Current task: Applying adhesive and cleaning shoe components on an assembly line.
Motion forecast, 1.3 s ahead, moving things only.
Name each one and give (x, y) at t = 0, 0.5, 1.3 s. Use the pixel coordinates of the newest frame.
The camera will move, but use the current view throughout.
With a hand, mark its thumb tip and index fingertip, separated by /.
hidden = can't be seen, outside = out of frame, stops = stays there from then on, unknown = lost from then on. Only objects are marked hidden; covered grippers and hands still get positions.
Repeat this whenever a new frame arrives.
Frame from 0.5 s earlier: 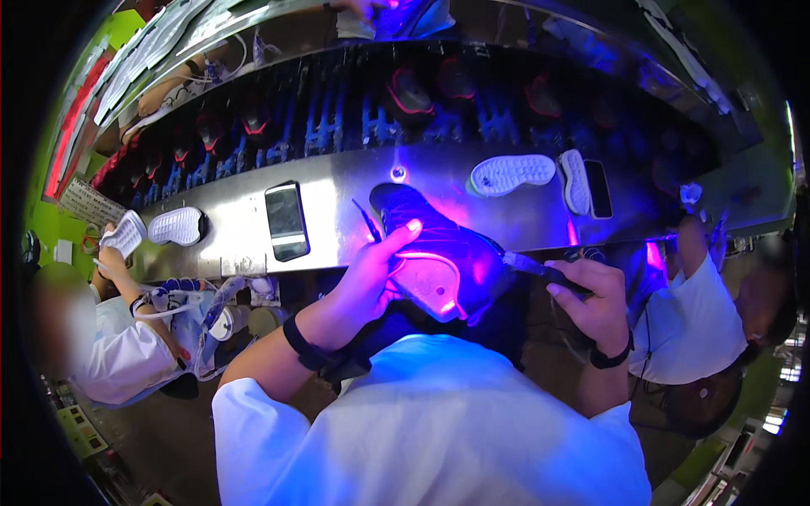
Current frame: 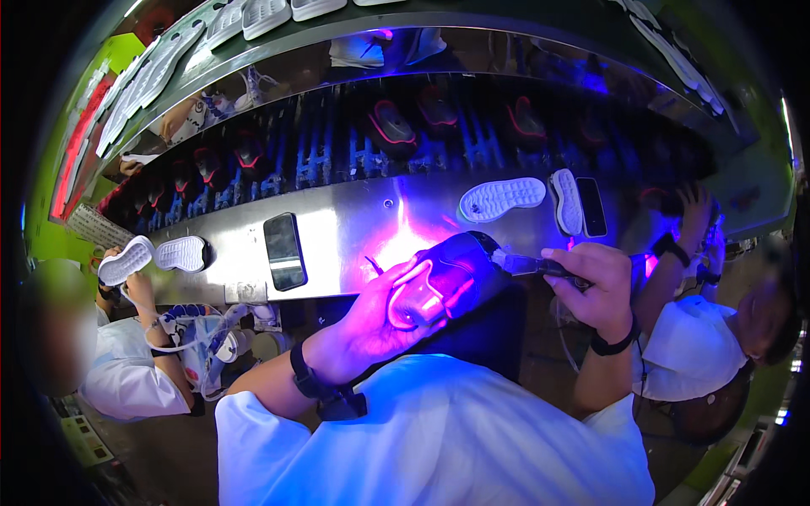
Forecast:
black shoe upper on a red-rimmed last: (443, 278) (440, 284) (420, 248)
dark-handled adhesive brush: (534, 266) (517, 274) (480, 263)
left hand: (414, 258)/(440, 264) (401, 282)/(465, 328) (405, 234)/(418, 208)
right hand: (553, 280)/(548, 250) (533, 285)/(524, 258) (479, 277)/(481, 253)

